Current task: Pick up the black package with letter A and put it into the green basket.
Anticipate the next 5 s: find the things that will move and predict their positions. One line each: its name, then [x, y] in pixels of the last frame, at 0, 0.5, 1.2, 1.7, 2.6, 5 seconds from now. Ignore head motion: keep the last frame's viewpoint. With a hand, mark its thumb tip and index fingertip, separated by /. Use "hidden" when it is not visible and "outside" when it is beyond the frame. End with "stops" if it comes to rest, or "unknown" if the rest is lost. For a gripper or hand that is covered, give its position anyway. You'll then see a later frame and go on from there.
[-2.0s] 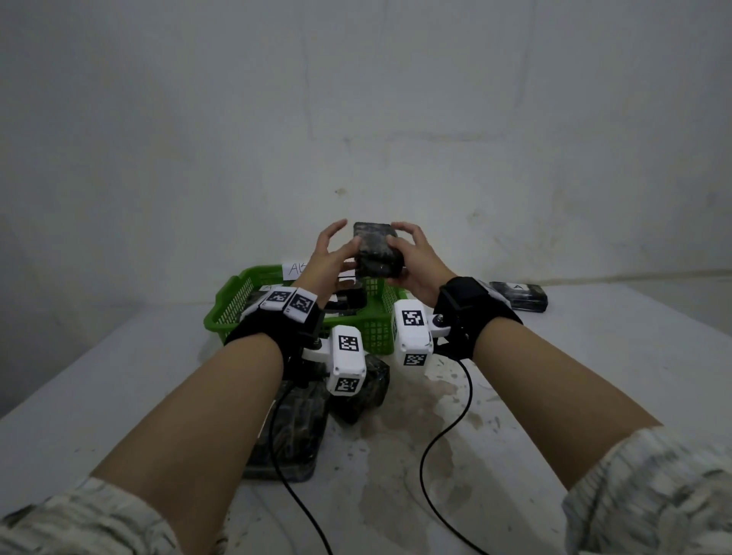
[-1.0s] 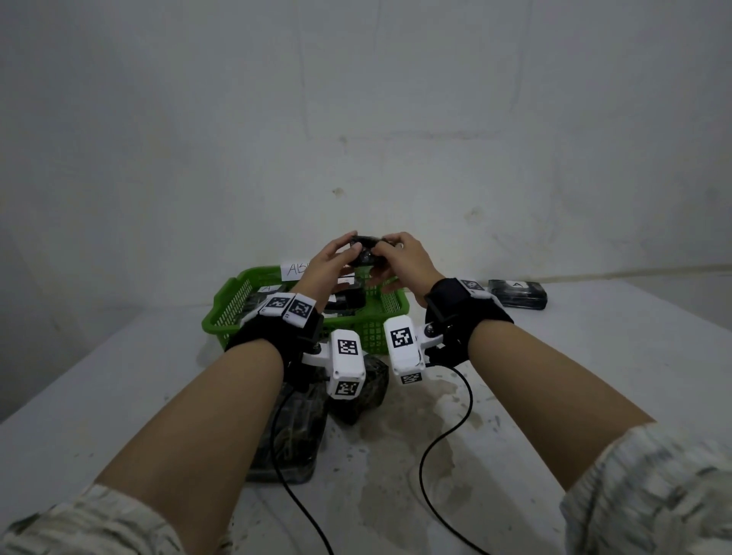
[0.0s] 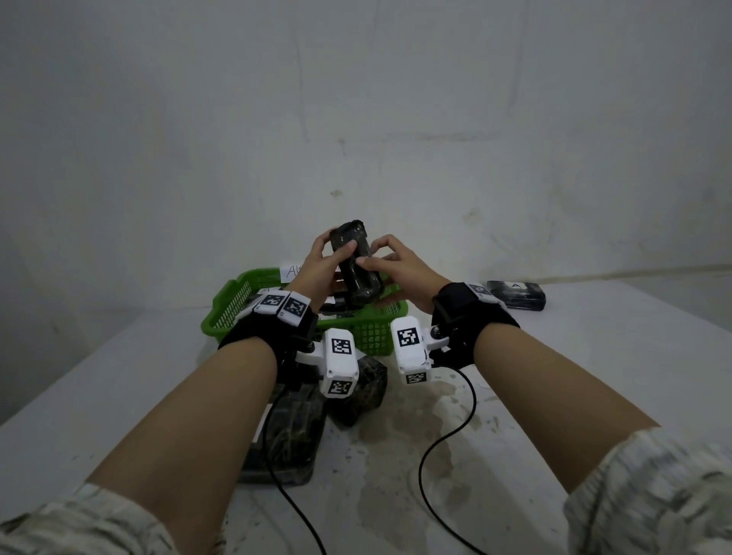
black package with letter A: [356, 263] [368, 260] [367, 277] [346, 277] [359, 295] [322, 308]
left hand: [354, 244]/[345, 232] [338, 258]/[351, 238] [365, 252]/[349, 233] [342, 254]/[350, 240] [298, 302]/[298, 307] [288, 321]/[276, 321]
right hand: [358, 260]/[369, 255] [389, 254]/[376, 240] [377, 287]/[370, 284] [361, 265]/[364, 243] [372, 284]/[380, 277] [358, 302]/[356, 310]

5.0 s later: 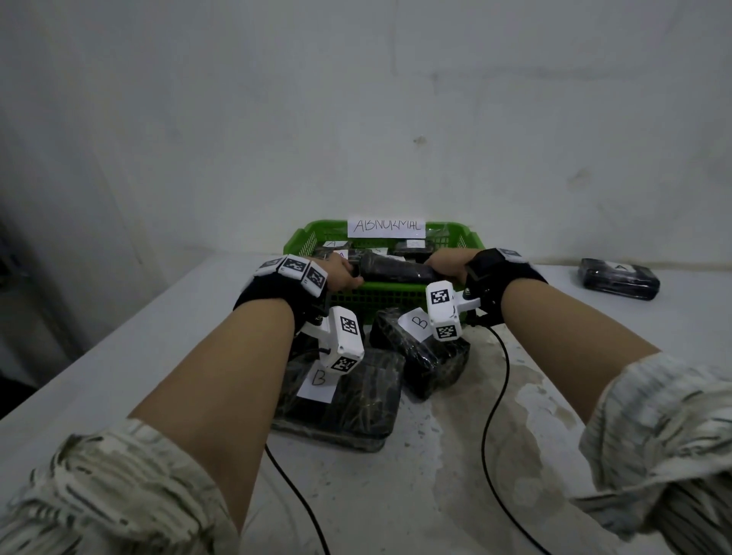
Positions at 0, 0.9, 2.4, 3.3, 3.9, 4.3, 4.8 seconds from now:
black package with letter A: [395, 269] [388, 277] [382, 278] [382, 278] hidden hidden hidden
black package with letter A: [619, 278] [619, 278] [625, 274] [581, 268] [501, 229] [481, 223] [469, 219]
left hand: [361, 279]/[347, 277] [365, 275]/[348, 269] [528, 272]/[485, 241] [536, 257]/[484, 240] [478, 206]/[472, 201] [466, 218]/[452, 191] [445, 212]/[436, 183]
right hand: [435, 267]/[430, 275] [415, 278]/[401, 282] [604, 270]/[615, 270] [573, 265]/[593, 267] [521, 204]/[518, 217] [484, 226]/[501, 210] [473, 218]/[493, 199]

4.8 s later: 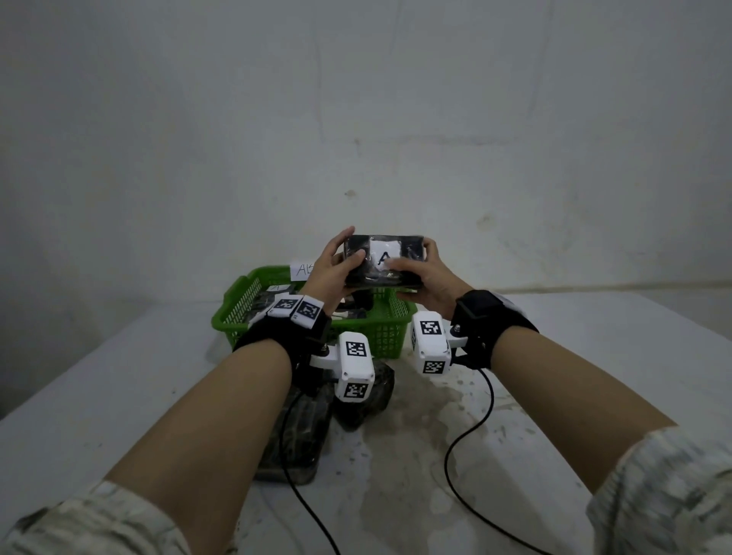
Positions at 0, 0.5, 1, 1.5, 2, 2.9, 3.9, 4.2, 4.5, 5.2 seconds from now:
black package with letter A: [384, 261] [371, 251] [375, 273] [371, 276] [375, 269] [371, 274] [360, 261] [358, 270] [360, 269] [377, 273]
left hand: [363, 256]/[356, 231] [349, 245]/[351, 248] [367, 253]/[368, 249] [368, 261]/[367, 251] [361, 243]/[369, 251] [372, 251]/[376, 244] [337, 281]/[333, 267] [341, 296]/[350, 277] [339, 292]/[351, 277] [360, 275]/[368, 302]
right hand: [387, 260]/[405, 243] [387, 229]/[390, 244] [373, 293]/[369, 275] [377, 273]/[377, 271] [377, 282]/[383, 252] [380, 258]/[381, 255] [372, 252]/[366, 244] [366, 257]/[357, 252] [379, 266]/[363, 250] [386, 245]/[386, 251]

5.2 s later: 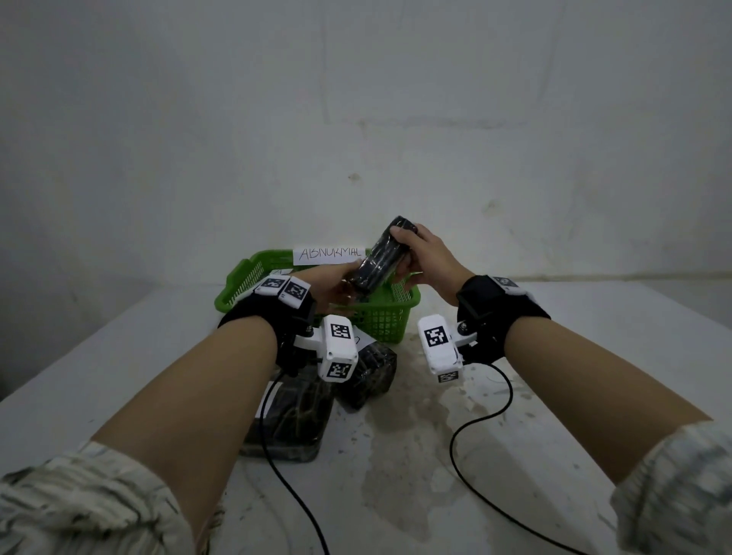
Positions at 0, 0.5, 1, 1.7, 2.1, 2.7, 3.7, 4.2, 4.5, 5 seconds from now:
black package with letter A: [382, 255] [384, 254] [374, 256] [373, 247] [377, 257] [380, 286] [376, 293] [378, 296] stops
left hand: [364, 259]/[372, 285] [386, 264]/[388, 276] [354, 246]/[385, 269] [362, 245]/[372, 258] [357, 278]/[350, 242] [359, 298]/[355, 300] [362, 299]/[336, 301] stops
right hand: [391, 228]/[391, 235] [381, 246]/[390, 226] [390, 247]/[397, 215] [381, 243]/[393, 216] [391, 240]/[409, 243] [377, 276]/[401, 265] [389, 278]/[394, 291] [380, 278]/[393, 277] [389, 284]/[393, 283] [395, 296]/[398, 295]

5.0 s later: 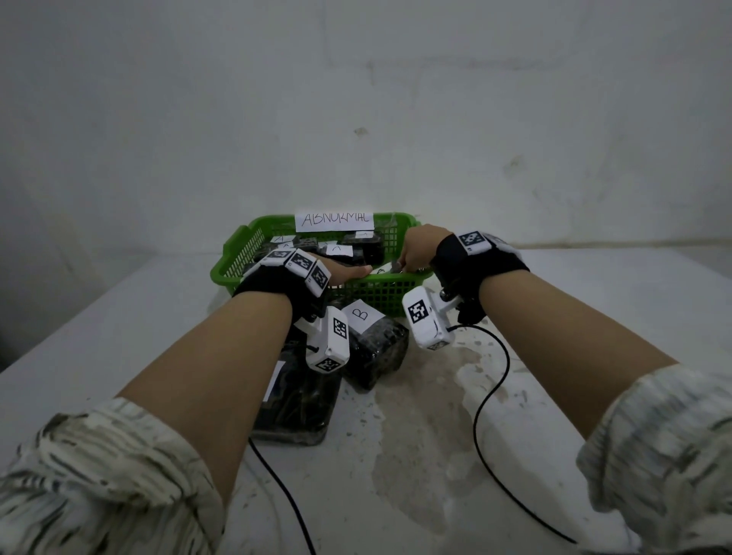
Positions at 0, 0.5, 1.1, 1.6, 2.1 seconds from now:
left hand: [368, 271]/[337, 273] [367, 270]/[340, 275] [345, 273]/[343, 270] [338, 280]/[345, 266] [339, 290]/[336, 265]
right hand: [406, 267]/[409, 265] [385, 265]/[410, 277] [379, 266]/[409, 287] [393, 262]/[403, 259] [392, 267]/[408, 256]

